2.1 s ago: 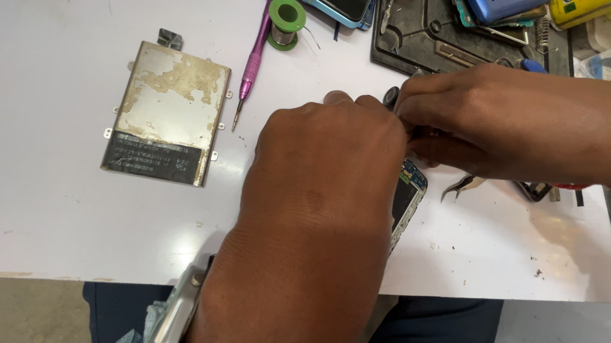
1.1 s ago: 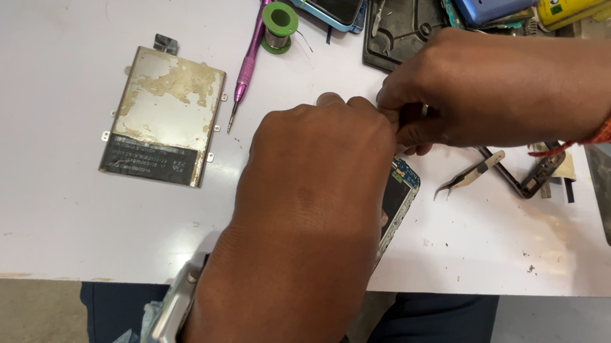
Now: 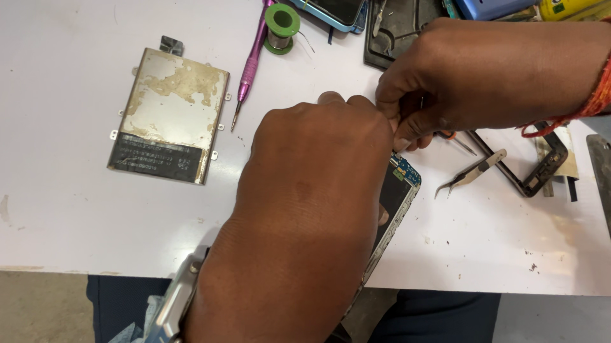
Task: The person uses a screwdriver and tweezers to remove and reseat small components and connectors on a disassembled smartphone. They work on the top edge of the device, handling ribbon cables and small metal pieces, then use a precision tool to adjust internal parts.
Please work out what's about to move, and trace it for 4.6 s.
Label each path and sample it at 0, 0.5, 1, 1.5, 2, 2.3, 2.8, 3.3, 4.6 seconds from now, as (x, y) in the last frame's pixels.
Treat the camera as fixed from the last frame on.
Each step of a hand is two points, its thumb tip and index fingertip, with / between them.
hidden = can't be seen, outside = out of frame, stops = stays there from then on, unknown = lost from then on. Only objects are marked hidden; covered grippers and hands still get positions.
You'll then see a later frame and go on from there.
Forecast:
orange and black screwdriver: (441, 132) (441, 132) (431, 117) (579, 95) (533, 103) (526, 104) (519, 105) (516, 108) (498, 77)
left hand: (359, 185)/(357, 173) (356, 186)/(350, 179) (367, 218)/(336, 163) (362, 216)/(325, 162) (366, 220)/(326, 168) (367, 220)/(328, 168) (367, 220)/(327, 168) (368, 215)/(333, 163) (366, 214)/(329, 162)
right hand: (412, 140)/(411, 133) (416, 136)/(417, 132) (422, 133)/(436, 114) (504, 105)/(525, 79) (475, 117)/(502, 91) (474, 117)/(501, 89) (473, 119)/(501, 88) (465, 124)/(494, 90) (471, 88)/(477, 87)

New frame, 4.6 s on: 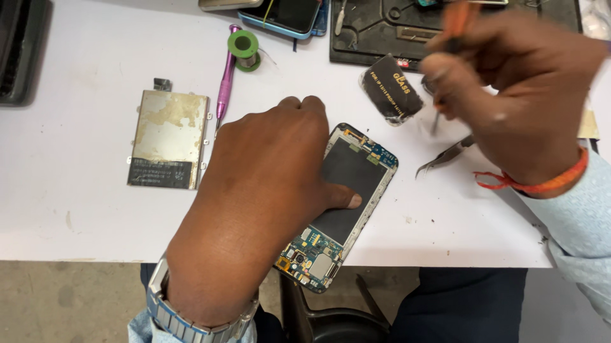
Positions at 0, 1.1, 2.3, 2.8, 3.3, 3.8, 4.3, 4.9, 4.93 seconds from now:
disassembled smartphone: (337, 207) (339, 210) (333, 202) (339, 200) (350, 202) (350, 202) (348, 197) hidden hidden
orange and black screwdriver: (451, 48) (381, 98) stops
left hand: (350, 198)/(308, 154) (352, 205)/(314, 146) (315, 157)/(289, 118) (331, 183)/(314, 147) (333, 177)/(322, 157) (340, 162)/(325, 156) (343, 149)/(328, 151) (354, 145)/(339, 148) (354, 144)/(339, 147)
right hand: (427, 63)/(439, 60) (373, 132)/(377, 120) (389, 119)/(398, 103) (386, 147)/(386, 130) (406, 138)/(402, 126) (410, 147)/(413, 131) (424, 140)/(418, 129) (437, 129)/(427, 129) (438, 131)/(428, 129)

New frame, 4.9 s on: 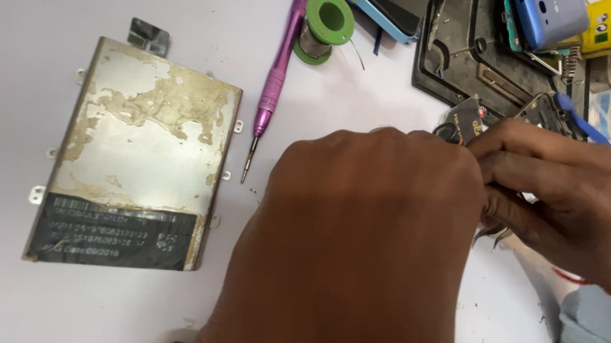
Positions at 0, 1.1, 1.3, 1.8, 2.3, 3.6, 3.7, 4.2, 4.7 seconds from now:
disassembled smartphone: hidden (441, 271) (443, 276) (444, 273) (449, 269) (380, 286) (380, 286) (380, 286) (375, 288)
purple precision screwdriver: (274, 81) (274, 81) (274, 81) (274, 81) (274, 81) (274, 81) (274, 81) (277, 117) outside
left hand: (443, 222)/(417, 218) (413, 238)/(412, 225) (424, 233)/(415, 230) (423, 236)/(414, 233) (428, 242)/(414, 234) (410, 171)/(433, 87) unknown
right hand: (468, 194)/(456, 187) (444, 194)/(442, 183) (451, 193)/(454, 185) (466, 191)/(451, 182) (454, 190)/(452, 182) (480, 119)/(466, 114) (449, 147)/(434, 126) (340, 117)/(291, 92) outside

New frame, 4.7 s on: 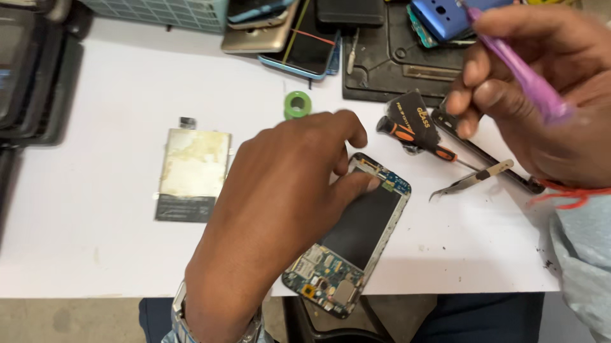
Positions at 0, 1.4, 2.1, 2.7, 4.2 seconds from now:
purple precision screwdriver: (520, 69) (450, 126) (449, 126) (435, 135) (414, 122)
left hand: (370, 183)/(352, 152) (366, 201)/(358, 163) (365, 203)/(354, 165) (365, 201)/(352, 164) (405, 157)/(400, 138)
right hand: (487, 84)/(477, 43) (426, 143)/(425, 126) (424, 147)/(426, 126) (393, 167)/(414, 132) (388, 149)/(401, 106)

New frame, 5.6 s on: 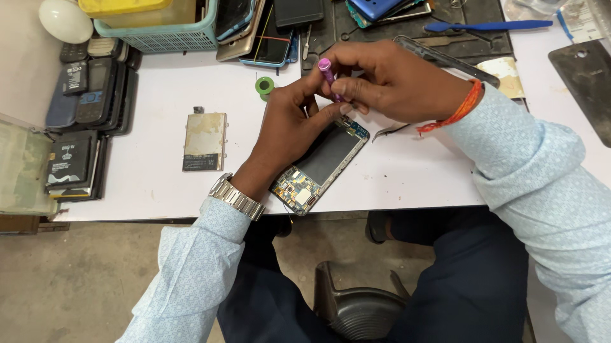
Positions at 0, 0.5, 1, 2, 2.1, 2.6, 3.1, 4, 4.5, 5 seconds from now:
disassembled smartphone: (320, 165) (320, 163) (320, 160) (324, 171) (324, 171) (324, 170) (326, 169) (287, 150) (301, 157) (301, 156)
purple precision screwdriver: (334, 88) (351, 82) (361, 61) (378, 61) (376, 63) (373, 70) (378, 64) (387, 52) (373, 108) (409, 46)
left hand: (346, 112)/(340, 86) (337, 102)/(343, 96) (335, 99)/(342, 89) (363, 183)/(357, 136) (363, 183)/(358, 135) (363, 182)/(359, 133) (364, 183)/(354, 133) (216, 89)/(208, 82) (226, 94)/(198, 81) (249, 88)/(224, 68)
right hand: (333, 87)/(321, 83) (346, 83)/(345, 78) (351, 60)/(356, 52) (361, 73)/(371, 63) (360, 73)/(368, 64) (359, 78)/(367, 69) (363, 72)/(373, 65) (371, 64)/(378, 59) (365, 157)/(329, 111) (378, 51)/(373, 39)

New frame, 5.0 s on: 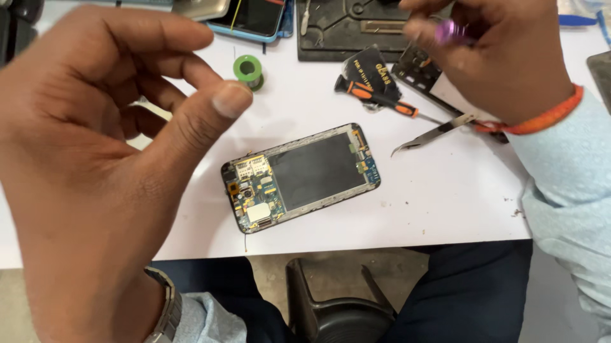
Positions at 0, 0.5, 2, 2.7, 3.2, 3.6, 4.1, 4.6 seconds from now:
purple precision screwdriver: (460, 34) (433, 39) (415, 74) (408, 71) (402, 75) (397, 78) (399, 77) (399, 71)
left hand: (245, 81)/(199, 38) (310, 97)/(282, 59) (298, 93)/(271, 56) (293, 87)/(261, 48) (299, 83)/(266, 42) (294, 78)/(260, 42) (296, 73)/(257, 39) (300, 77)/(261, 43)
right hand: (413, 35)/(411, 18) (397, 49)/(419, 34) (404, 75)/(380, 65) (390, 73)/(385, 55) (395, 80)/(384, 53) (391, 78)/(386, 54) (398, 79)/(392, 58) (391, 70)/(390, 50)

